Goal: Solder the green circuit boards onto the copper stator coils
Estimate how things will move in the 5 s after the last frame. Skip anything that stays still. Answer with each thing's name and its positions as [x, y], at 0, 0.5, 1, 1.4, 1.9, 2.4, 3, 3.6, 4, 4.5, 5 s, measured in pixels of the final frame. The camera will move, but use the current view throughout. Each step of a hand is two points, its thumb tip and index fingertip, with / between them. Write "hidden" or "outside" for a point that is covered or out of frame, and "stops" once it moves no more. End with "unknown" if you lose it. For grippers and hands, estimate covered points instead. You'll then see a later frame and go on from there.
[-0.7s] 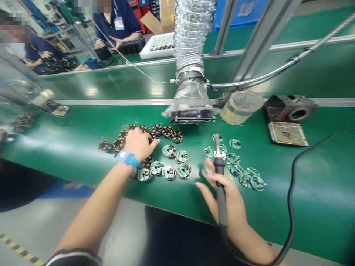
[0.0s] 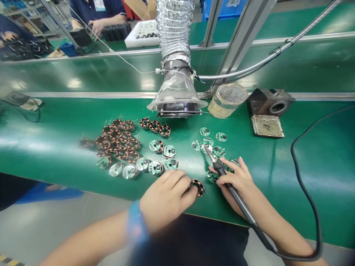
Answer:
soldering iron: [221, 170] [223, 174] [209, 175] [227, 201] [217, 210] [224, 198] [208, 176] [223, 188] [222, 215] hidden hidden
round green circuit board: [213, 175] [208, 183] [195, 186] [196, 186] [196, 186] [196, 186] [195, 185] [195, 186] [195, 186] stops
left hand: [189, 194]/[195, 191] [188, 189]/[191, 186] [184, 189]/[192, 178] [186, 185]/[187, 188] [185, 185]/[186, 188] [186, 183]/[186, 187] [191, 195]/[195, 194] [185, 192]/[186, 194] [185, 189]/[187, 195] [185, 189]/[186, 194] [190, 190]/[191, 194]
right hand: [219, 181]/[216, 182] [213, 192]/[213, 191] [206, 197]/[201, 189] [234, 217]/[226, 207] [225, 224]/[219, 217] [228, 215]/[220, 206] [199, 195]/[201, 184] [224, 205]/[222, 191] [234, 227]/[229, 223] unknown

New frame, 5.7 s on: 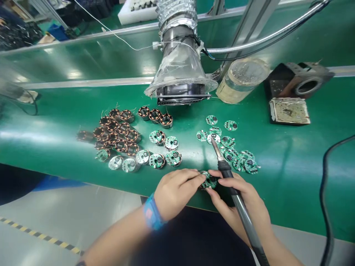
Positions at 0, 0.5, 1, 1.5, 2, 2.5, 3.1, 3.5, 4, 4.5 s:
soldering iron: [226, 171] [246, 190] [240, 219] [251, 218] [230, 168] [226, 170] [220, 154] [274, 153] [243, 166] [259, 169]
copper stator coil: [206, 181] [206, 182] [206, 181] [206, 182] [206, 180] [208, 179] [188, 156] stops
round green circuit board: [208, 180] [207, 180] [207, 179] [207, 180] [214, 181] [212, 179] [188, 154] stops
copper stator coil: [155, 115] [155, 115] [155, 115] [155, 115] [155, 115] [155, 115] [156, 116] [141, 133] [201, 172] [202, 172]
round green circuit board: hidden hidden hidden hidden hidden hidden hidden [242, 160] [222, 176] [225, 176]
left hand: [199, 182]/[208, 176] [196, 182]/[201, 177] [196, 181]/[202, 178] [195, 181]/[201, 179] [202, 191]/[203, 175] [204, 180]/[212, 180] [152, 125]/[154, 115] [148, 142]/[149, 139] [168, 180]/[178, 174] [197, 190]/[204, 185]
right hand: [211, 187]/[218, 181] [247, 210]/[243, 198] [255, 232]/[249, 227] [263, 234]/[260, 225] [217, 191]/[221, 187] [214, 190]/[219, 188] [200, 172]/[205, 162] [241, 170]/[249, 166] [230, 185]/[229, 186] [227, 185]/[237, 187]

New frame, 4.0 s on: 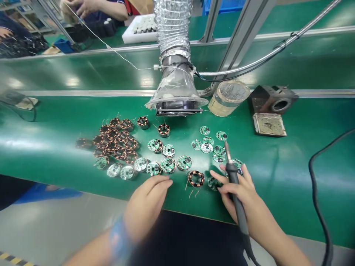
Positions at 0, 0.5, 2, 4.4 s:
soldering iron: [232, 173] [246, 176] [222, 177] [224, 195]
copper stator coil: [196, 179] [197, 179] [189, 186] [191, 185]
round green circuit board: [215, 183] [217, 183] [191, 185] [194, 185]
left hand: [165, 186]/[174, 181] [192, 196]/[199, 191] [185, 190]/[186, 187] [187, 185]/[187, 189]
right hand: [222, 191]/[221, 192] [219, 191]/[228, 193] [210, 200]/[203, 186] [230, 223]/[221, 211]

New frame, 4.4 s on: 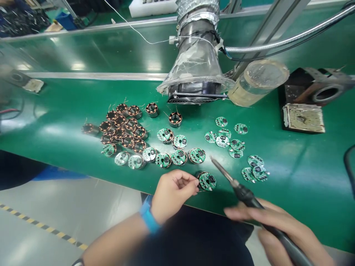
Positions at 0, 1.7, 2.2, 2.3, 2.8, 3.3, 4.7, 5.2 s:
soldering iron: [245, 195] hidden hidden [239, 220] [242, 182] [230, 173] hidden [257, 221]
copper stator coil: [205, 181] [205, 181] [205, 181] [205, 181] [209, 183] [214, 185] [216, 183] [216, 183]
round green circuit board: [207, 181] [208, 181] [208, 181] [208, 181] [213, 183] [215, 184] [216, 180] [217, 180]
left hand: [199, 180]/[198, 184] [196, 186]/[197, 189] [197, 186]/[197, 189] [197, 186]/[197, 189] [202, 190]/[204, 196] [205, 185]/[215, 186] [207, 188]/[212, 189] [205, 187]/[211, 189]

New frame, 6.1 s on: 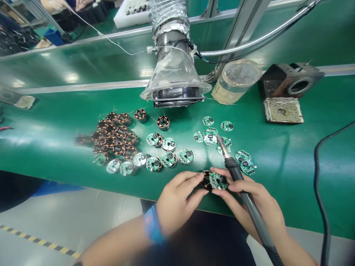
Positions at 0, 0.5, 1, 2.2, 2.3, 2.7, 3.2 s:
soldering iron: [234, 168] [226, 171] [198, 148] [288, 166] [285, 168] [291, 166] [235, 170]
copper stator coil: [207, 180] [208, 181] [183, 159] [179, 155] stops
round green circuit board: [217, 181] [210, 181] [184, 156] [179, 153] stops
copper stator coil: [163, 123] [163, 123] [163, 123] [154, 123] [156, 124] [156, 148] [193, 180]
round green circuit board: hidden [250, 170] [250, 170] [250, 170] [253, 175] [251, 173] [201, 182]
left hand: [206, 192]/[209, 177] [201, 185]/[212, 180] [168, 170]/[174, 167] [157, 129]/[154, 134] [158, 127]/[154, 132] [162, 157]/[159, 155] [177, 188]/[182, 185]
right hand: [218, 191]/[228, 189] [210, 190]/[217, 191] [181, 165]/[186, 158] [250, 187]/[265, 179] [253, 186]/[265, 182] [253, 183]/[270, 181] [205, 191]/[215, 192]

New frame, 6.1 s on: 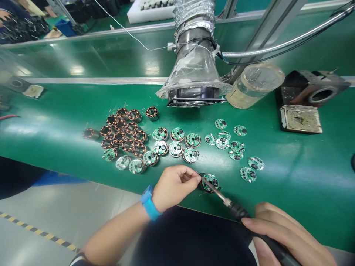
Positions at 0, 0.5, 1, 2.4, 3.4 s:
soldering iron: [238, 211] [241, 186] [230, 175] [247, 213] hidden
left hand: [201, 179]/[201, 181] [201, 178]/[201, 182] [206, 193]/[209, 193] [200, 181]/[199, 186] [203, 183]/[201, 187]
right hand: [257, 232]/[247, 223] [238, 208]/[233, 196] [216, 195]/[220, 192] [265, 231]/[260, 226] unknown

